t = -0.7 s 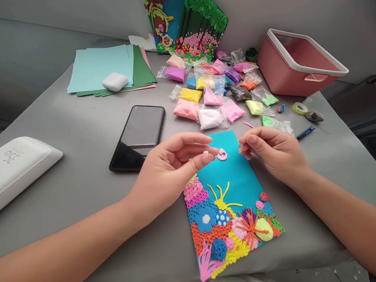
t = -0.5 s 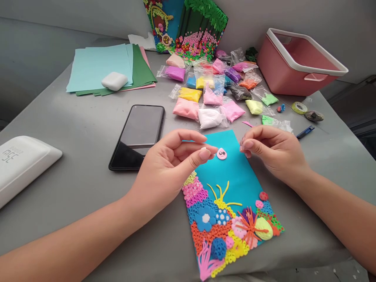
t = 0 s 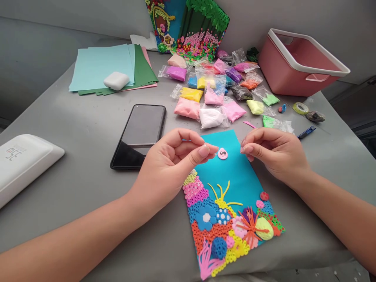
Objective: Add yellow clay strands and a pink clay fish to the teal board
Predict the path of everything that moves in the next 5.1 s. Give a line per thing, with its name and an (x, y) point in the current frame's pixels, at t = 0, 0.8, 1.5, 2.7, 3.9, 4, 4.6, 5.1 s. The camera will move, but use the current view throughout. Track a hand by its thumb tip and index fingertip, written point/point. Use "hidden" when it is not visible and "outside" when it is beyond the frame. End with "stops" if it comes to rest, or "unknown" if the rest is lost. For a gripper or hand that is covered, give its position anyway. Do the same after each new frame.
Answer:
tiny pale clay piece: (242, 148) (248, 139) (245, 145) (234, 154) (236, 151) (234, 149) (235, 154) (236, 157)
right hand: (239, 146)/(243, 149) (248, 134)/(240, 143) (244, 140)/(240, 154) (235, 156)/(230, 160) (235, 150)/(236, 154) (236, 148)/(234, 152) (235, 153)/(237, 158) (238, 156)/(238, 159)

